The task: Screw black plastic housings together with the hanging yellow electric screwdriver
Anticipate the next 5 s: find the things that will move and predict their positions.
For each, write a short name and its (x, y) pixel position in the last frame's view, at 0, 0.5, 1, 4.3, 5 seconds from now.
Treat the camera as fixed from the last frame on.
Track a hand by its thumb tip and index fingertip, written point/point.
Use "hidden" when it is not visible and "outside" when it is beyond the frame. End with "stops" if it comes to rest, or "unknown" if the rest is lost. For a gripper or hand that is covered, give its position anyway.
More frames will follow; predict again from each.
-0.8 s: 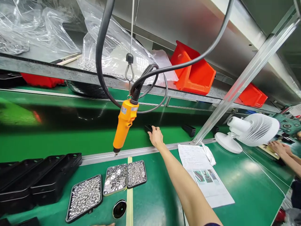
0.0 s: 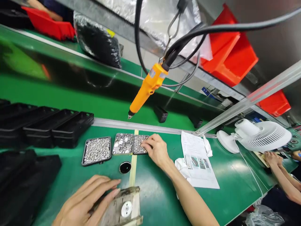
black plastic housing: (32, 188) (32, 188) (32, 188) (130, 206) (126, 212)
right hand: (142, 144)/(141, 146) (126, 225)/(123, 216) outside/(123, 213) (137, 190)/(129, 190) outside/(136, 194)

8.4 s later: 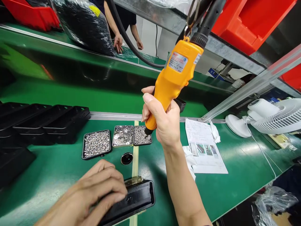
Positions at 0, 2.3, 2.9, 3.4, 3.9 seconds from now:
yellow electric screwdriver: (170, 83) (135, 80) hidden hidden hidden
left hand: (118, 186)/(118, 193) (78, 16)/(96, 23) unknown
right hand: (140, 88)/(143, 93) (161, 66)/(130, 81) unknown

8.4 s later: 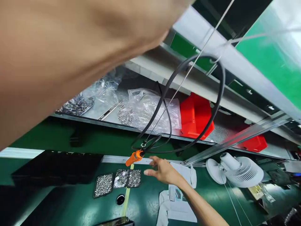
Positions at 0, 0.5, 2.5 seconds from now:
yellow electric screwdriver: (135, 158) (132, 154) (142, 199)
right hand: (143, 172)/(147, 165) (125, 155)/(128, 146) (123, 192)/(126, 181)

